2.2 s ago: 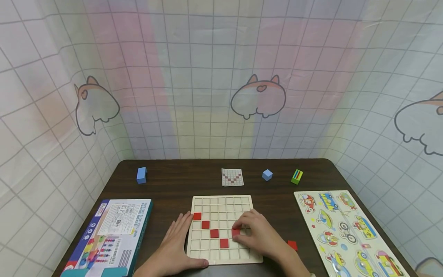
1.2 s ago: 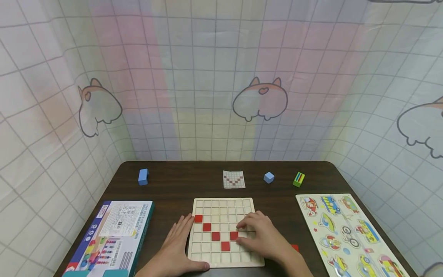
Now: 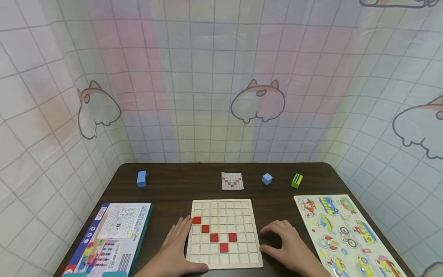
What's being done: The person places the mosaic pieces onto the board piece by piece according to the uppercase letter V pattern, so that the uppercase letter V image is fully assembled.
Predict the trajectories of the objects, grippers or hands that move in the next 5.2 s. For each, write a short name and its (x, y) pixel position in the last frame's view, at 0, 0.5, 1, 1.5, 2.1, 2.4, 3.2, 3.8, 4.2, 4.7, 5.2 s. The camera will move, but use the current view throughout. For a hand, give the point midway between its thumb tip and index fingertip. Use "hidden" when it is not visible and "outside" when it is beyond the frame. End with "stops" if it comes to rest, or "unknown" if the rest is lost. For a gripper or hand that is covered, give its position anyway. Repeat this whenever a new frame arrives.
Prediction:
red square mosaic tile: (292, 249) (292, 249) (292, 249) (293, 251) (292, 250) (286, 244) (267, 230) (251, 227) (241, 227) stops
right hand: (257, 235) (266, 237) (275, 243) (282, 247) (281, 246) (276, 240) (259, 227) (244, 225) (236, 225) stops

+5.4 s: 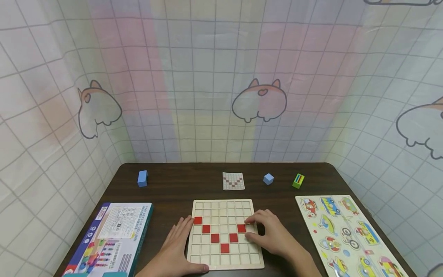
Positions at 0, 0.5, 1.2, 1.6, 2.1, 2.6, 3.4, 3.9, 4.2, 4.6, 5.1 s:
red square mosaic tile: (301, 264) (301, 264) (301, 264) (301, 264) (301, 264) (302, 265) (297, 259) (287, 246) (282, 239) (274, 233) (262, 228)
right hand: (243, 225) (250, 231) (264, 239) (273, 244) (284, 251) (293, 255) (288, 254) (280, 241) (275, 234) (267, 228) (256, 225)

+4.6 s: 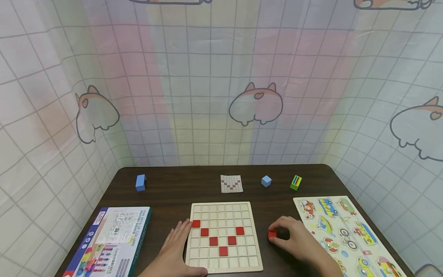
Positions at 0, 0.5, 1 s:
red square mosaic tile: (272, 235) (260, 230) (250, 224)
right hand: (265, 230) (254, 227) (246, 221)

